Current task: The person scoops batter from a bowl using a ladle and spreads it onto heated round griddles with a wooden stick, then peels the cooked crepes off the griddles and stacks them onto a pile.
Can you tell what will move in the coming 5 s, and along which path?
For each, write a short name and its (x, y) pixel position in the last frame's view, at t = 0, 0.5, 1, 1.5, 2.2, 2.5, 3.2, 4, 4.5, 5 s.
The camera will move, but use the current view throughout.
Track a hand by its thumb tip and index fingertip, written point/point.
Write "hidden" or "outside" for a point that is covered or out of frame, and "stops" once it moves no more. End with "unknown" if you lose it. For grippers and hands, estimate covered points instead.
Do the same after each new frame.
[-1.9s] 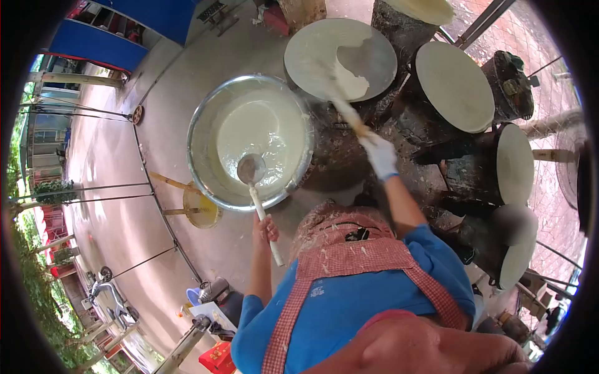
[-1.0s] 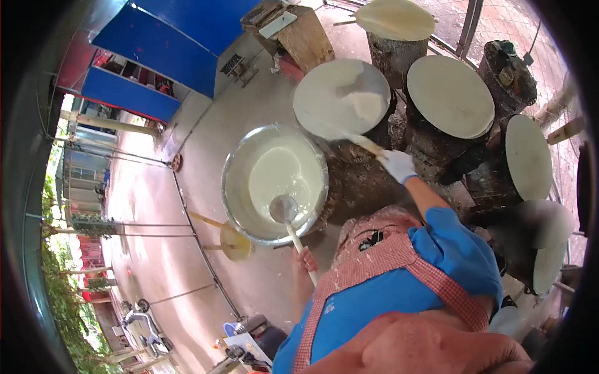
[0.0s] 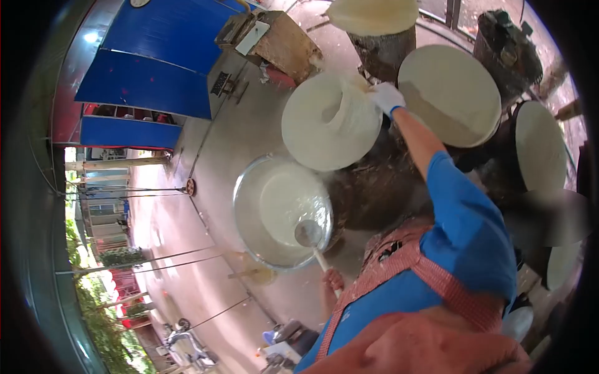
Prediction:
metal ladle with pale handle: (320, 258) (309, 254) (316, 248) (316, 166) (302, 243) (292, 249) (286, 235) (178, 252) (236, 252) (359, 262)
long wooden spreading stick: (348, 82) (354, 128) (346, 119) (378, 120) (310, 188) (299, 220) (295, 226) (189, 222) (279, 242) (395, 289)
left hand: (330, 271)/(329, 279) (316, 263)/(317, 271) (316, 254)/(318, 261) (324, 165)/(324, 171) (304, 247)/(307, 246) (295, 249)/(296, 250) (286, 234)/(287, 234) (185, 258)/(182, 250) (235, 258)/(242, 250) (350, 265)/(360, 265)
right hand: (369, 94)/(372, 93) (379, 153)/(377, 151) (383, 132)/(384, 129) (410, 144)/(412, 139) (356, 204)/(359, 191) (320, 221)/(327, 212) (312, 237)/(320, 231) (245, 246)/(245, 235) (308, 274)/(314, 269) (391, 323)/(395, 318)

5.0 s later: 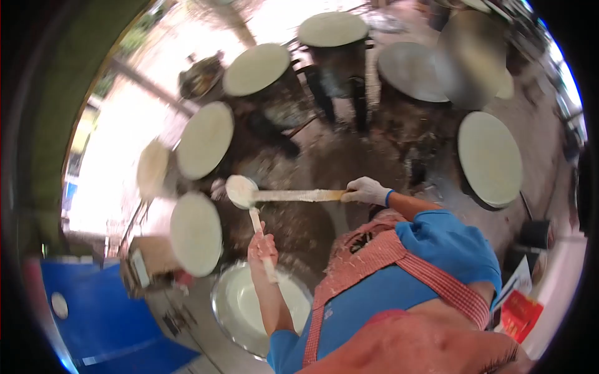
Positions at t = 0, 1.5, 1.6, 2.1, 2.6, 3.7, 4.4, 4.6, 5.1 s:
metal ladle with pale handle: (256, 224) (380, 48) (366, 56) (356, 66) (358, 68) (331, 96) (323, 108) (323, 113) (309, 116)
long wooden spreading stick: (299, 195) (432, 58) (445, 70) (422, 62) (431, 66) (419, 66) (404, 59) (420, 83) (449, 115)
left hand: (258, 233)/(262, 225) (377, 56)/(380, 45) (362, 68)/(365, 56) (346, 82)/(348, 70) (352, 81)/(353, 67) (334, 104)/(329, 100) (326, 114)/(320, 111) (329, 117)/(323, 115) (309, 120)/(308, 120)
right hand: (345, 199)/(350, 197) (432, 78)/(434, 82) (443, 87)/(445, 90) (418, 84)/(419, 86) (441, 85)/(439, 85) (442, 82)/(439, 84) (435, 73)/(433, 76) (455, 91)/(450, 93) (480, 137)/(478, 143)

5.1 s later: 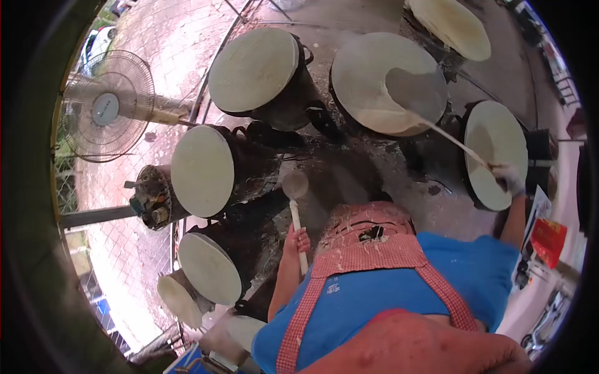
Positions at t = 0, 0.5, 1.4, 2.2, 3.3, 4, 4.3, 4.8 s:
metal ladle with pale handle: (297, 220) (277, 231) (305, 223) (320, 211) (313, 152) (338, 166) (322, 181) (285, 220)
long wooden spreading stick: (451, 139) (408, 152) (423, 115) (448, 72) (442, 105) (395, 145) (382, 148) (303, 121)
left hand: (302, 229)/(298, 222) (273, 252)/(281, 230) (302, 239)/(311, 226) (318, 219)/(314, 231) (313, 156)/(310, 162) (339, 168)/(343, 177) (321, 180)/(328, 177) (286, 218)/(288, 219)
right hand: (494, 167)/(491, 170) (414, 194)/(419, 185) (425, 149)/(427, 144) (456, 109)/(454, 106) (449, 138)/(452, 135) (417, 186)/(423, 177) (401, 181)/(408, 169) (341, 143)/(345, 136)

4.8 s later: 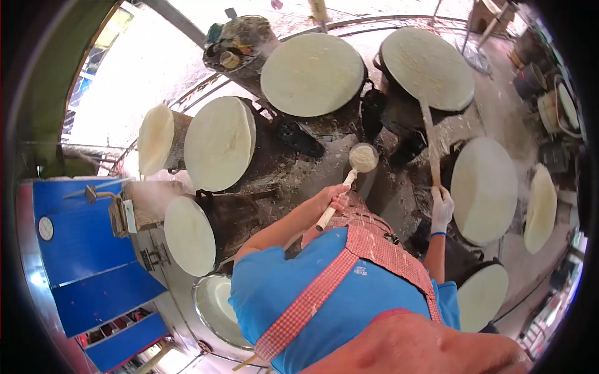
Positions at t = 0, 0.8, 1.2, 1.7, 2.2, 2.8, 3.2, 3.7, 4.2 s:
metal ladle with pale handle: (344, 185) (282, 259) (252, 268) (267, 267) (262, 275) (232, 261) (216, 251) (208, 247) (211, 250)
long wooden spreading stick: (431, 145) (282, 176) (231, 198) (227, 207) (191, 169) (137, 78) (112, 144) (134, 126) (152, 113)
thin round crepe: (219, 143) (219, 143) (219, 143) (216, 146) (211, 153) (169, 93) (139, 98) (145, 120) (153, 141)
left hand: (349, 186)/(347, 187) (282, 255)/(285, 263) (253, 271)/(256, 278) (272, 269)/(273, 281) (264, 278)/(266, 288) (236, 267)/(235, 267) (220, 256)/(217, 250) stops
right hand: (436, 188)/(439, 187) (325, 179)/(328, 169) (268, 184)/(260, 173) (241, 165)/(232, 160) (206, 137)/(205, 134) (148, 68)/(148, 60) (113, 112)/(115, 107) (139, 89)/(146, 91) (165, 124)/(173, 123)

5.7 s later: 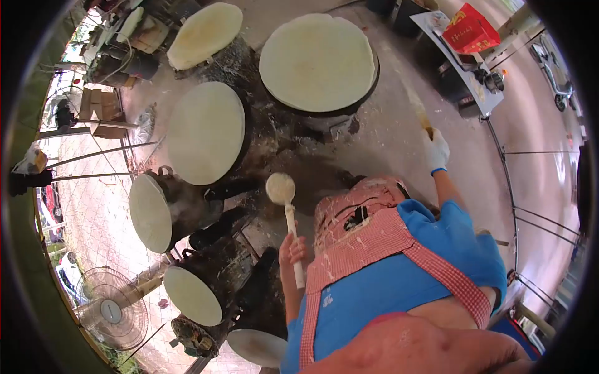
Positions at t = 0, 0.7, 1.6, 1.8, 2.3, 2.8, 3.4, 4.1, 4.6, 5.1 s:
metal ladle with pale handle: (291, 224) (309, 227) (271, 230) (263, 222) (253, 211) (264, 232) (377, 293) (436, 278) (436, 299) (500, 373)
long wooden spreading stick: (418, 108) (317, 127) (156, 37) (189, 19) outside (233, 28) (303, 299) (431, 304) (420, 306) outside
thin round crepe: (318, 63) (316, 63) (233, 8) (193, 14) (204, 36) stops
left hand: (289, 235)/(296, 223) (309, 232)/(320, 230) (271, 233)/(276, 241) (267, 228)/(271, 238) (259, 220)/(259, 210) (273, 242)/(269, 231) (377, 293)/(376, 290) (436, 279)/(438, 277) (434, 300)/(434, 298) outside
right hand: (422, 134)/(429, 130) (364, 105)/(360, 96) outside outside (235, 17)/(235, 21) (230, 31)/(244, 30) (287, 264)/(285, 259) (414, 309)/(407, 311) (411, 300)/(403, 301) outside

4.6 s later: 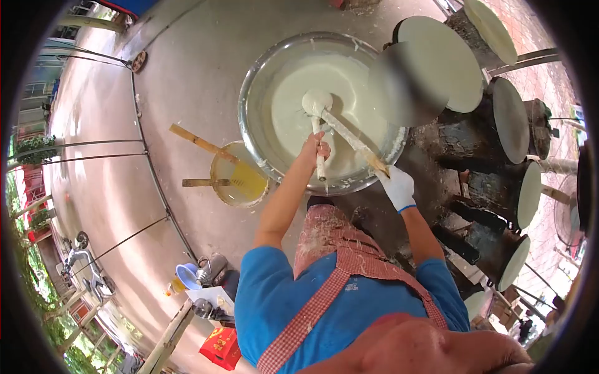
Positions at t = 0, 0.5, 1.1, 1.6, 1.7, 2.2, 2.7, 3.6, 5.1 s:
metal ladle with pale handle: (317, 134) (63, 48) (305, 141) (459, 215) (464, 254) (407, 358) (399, 363) (423, 328) (423, 293)
long wooden spreading stick: (353, 140) (514, 14) (399, 156) (458, 240) (450, 265) (344, 368) outside (376, 371) (390, 371)
right hand: (379, 175)/(387, 173) (529, 148)/(541, 135) (413, 215)/(421, 205) (421, 290)/(426, 286) (411, 301)/(416, 297) (319, 366)/(315, 363) (345, 368)/(346, 366) (371, 364)/(368, 363) (369, 372)/(369, 368)

